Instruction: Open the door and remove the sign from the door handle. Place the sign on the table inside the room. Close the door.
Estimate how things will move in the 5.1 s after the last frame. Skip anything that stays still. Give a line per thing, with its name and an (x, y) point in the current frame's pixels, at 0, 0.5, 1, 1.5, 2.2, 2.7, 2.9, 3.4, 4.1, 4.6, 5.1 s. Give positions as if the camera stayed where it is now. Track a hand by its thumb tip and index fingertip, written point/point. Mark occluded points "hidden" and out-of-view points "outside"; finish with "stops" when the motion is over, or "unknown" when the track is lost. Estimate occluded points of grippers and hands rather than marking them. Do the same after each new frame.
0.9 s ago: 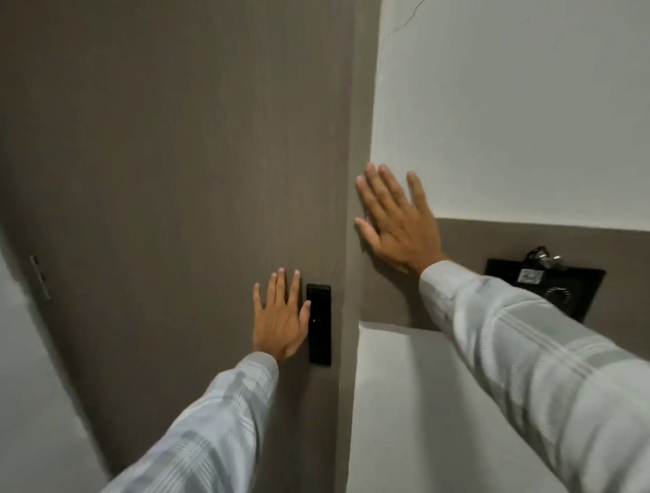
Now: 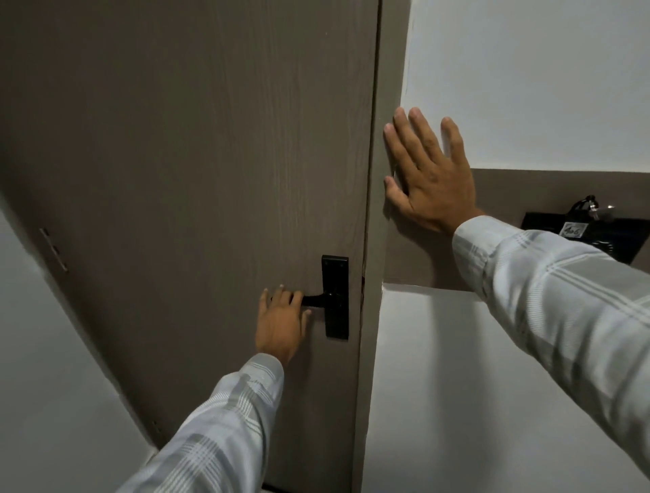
brown wooden door with black handle: (223, 219) (211, 222) (229, 247) (267, 317) (291, 468) (291, 468) (291, 468) (291, 468) (291, 468) (291, 468) (155, 343)
white do-not-disturb door hanger sign: hidden hidden (327, 337) (277, 387) (372, 427) outside outside outside outside hidden hidden
left hand: (309, 310)/(301, 297) (290, 333)/(282, 313) (277, 374)/(244, 346) (280, 379)/(231, 321) (391, 481)/(362, 436) outside outside outside outside (483, 469)/(454, 409) outside
right hand: (389, 173)/(393, 120) (396, 189)/(406, 142) (360, 314)/(346, 278) (270, 393)/(270, 358) (361, 428)/(371, 422) outside outside outside outside (509, 398)/(487, 352) (131, 409)/(109, 303)

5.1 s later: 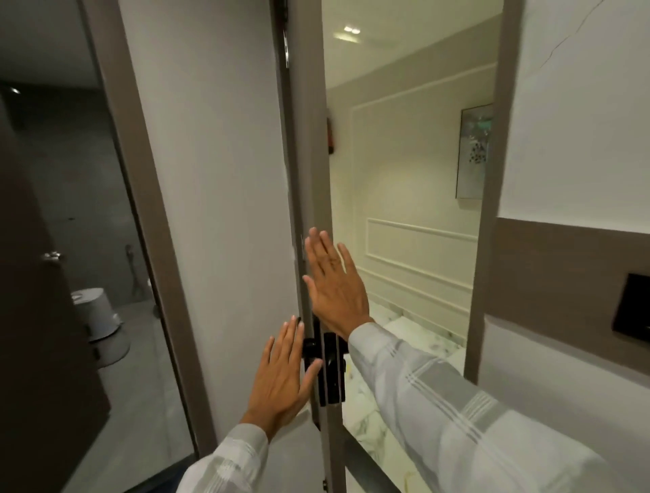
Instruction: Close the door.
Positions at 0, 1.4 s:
brown wooden door with black handle: (317, 239) (374, 227)
left hand: (317, 359)/(298, 321) (438, 316)/(425, 289)
right hand: (308, 276)/(313, 240) (454, 245)/(463, 212)

